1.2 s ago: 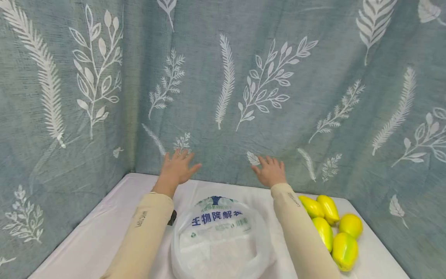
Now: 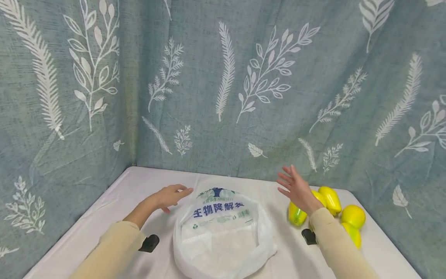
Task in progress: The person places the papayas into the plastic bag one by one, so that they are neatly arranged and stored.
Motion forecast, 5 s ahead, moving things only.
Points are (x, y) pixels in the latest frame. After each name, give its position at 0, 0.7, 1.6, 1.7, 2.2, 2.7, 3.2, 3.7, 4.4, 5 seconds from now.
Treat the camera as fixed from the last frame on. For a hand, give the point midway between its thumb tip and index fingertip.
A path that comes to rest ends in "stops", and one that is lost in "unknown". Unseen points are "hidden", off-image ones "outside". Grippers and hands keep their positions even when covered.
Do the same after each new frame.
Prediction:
yellow-green papaya: (353, 236) (353, 236) (353, 236) (353, 236) (353, 236) (353, 236) (353, 236) (347, 229) (351, 225) (346, 203)
left hand: (182, 188) (185, 203) (185, 199) (185, 200) (187, 197) (186, 196) (184, 198) (185, 202) stops
right hand: (277, 165) (290, 178) (345, 193) (349, 195) (355, 203) (353, 202) (352, 216) (344, 221) (349, 218) (344, 197)

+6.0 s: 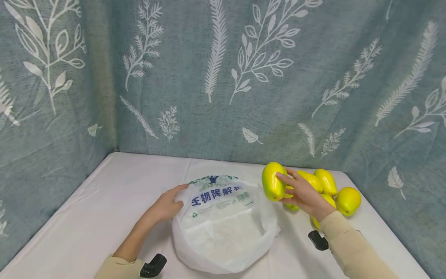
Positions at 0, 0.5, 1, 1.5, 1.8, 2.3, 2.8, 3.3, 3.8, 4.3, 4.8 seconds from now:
yellow-green papaya: (275, 181) (237, 189) (217, 200) (210, 201) (204, 202) stops
right hand: (271, 170) (233, 177) (212, 186) (207, 189) (206, 189) (216, 181) (238, 160) (270, 154) (298, 159) (319, 172) (336, 189)

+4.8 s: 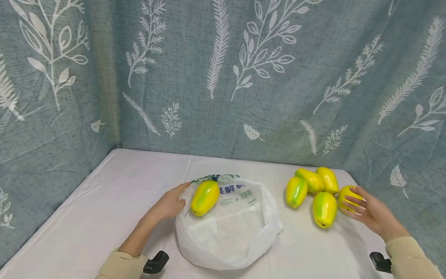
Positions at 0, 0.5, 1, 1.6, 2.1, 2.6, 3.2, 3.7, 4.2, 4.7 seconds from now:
yellow-green papaya: (324, 209) (324, 209) (324, 209) (321, 212) (322, 213) (327, 208) (313, 197) (293, 193) (269, 192) (256, 188)
right hand: (337, 185) (334, 195) (325, 194) (317, 196) (317, 196) (324, 192) (310, 183) (291, 178) (268, 177) (254, 173)

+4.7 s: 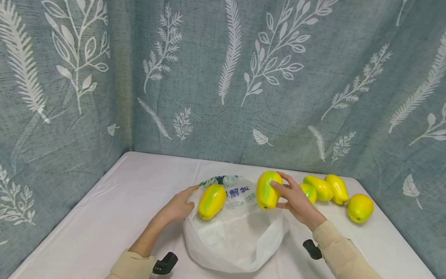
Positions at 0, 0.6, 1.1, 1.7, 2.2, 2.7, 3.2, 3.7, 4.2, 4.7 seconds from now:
yellow-green papaya: (269, 190) (263, 192) (246, 201) (228, 215) (212, 223) (207, 232) stops
right hand: (264, 176) (258, 177) (241, 185) (222, 196) (205, 203) (198, 214) (197, 216) (212, 202) (251, 182) (291, 174)

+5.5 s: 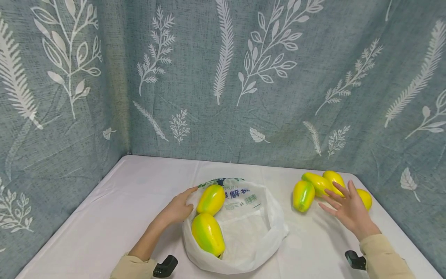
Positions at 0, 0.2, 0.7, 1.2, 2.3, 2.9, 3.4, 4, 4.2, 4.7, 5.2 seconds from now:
yellow-green papaya: (303, 196) (303, 196) (303, 196) (303, 193) (302, 192) (305, 187) (305, 182) (289, 178) (281, 178) (268, 184) (253, 199)
right hand: (328, 179) (327, 183) (314, 185) (306, 182) (298, 184) (301, 180) (301, 174) (285, 168) (278, 168) (264, 174) (246, 187)

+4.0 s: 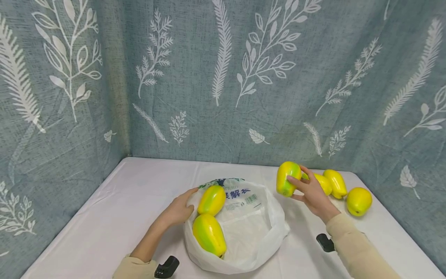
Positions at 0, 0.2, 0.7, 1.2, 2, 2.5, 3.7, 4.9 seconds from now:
yellow-green papaya: (288, 179) (280, 179) (267, 185) (252, 200) (244, 236) (245, 252) stops
right hand: (285, 169) (277, 169) (263, 175) (245, 188) (232, 221) (230, 238) (234, 224) (307, 170)

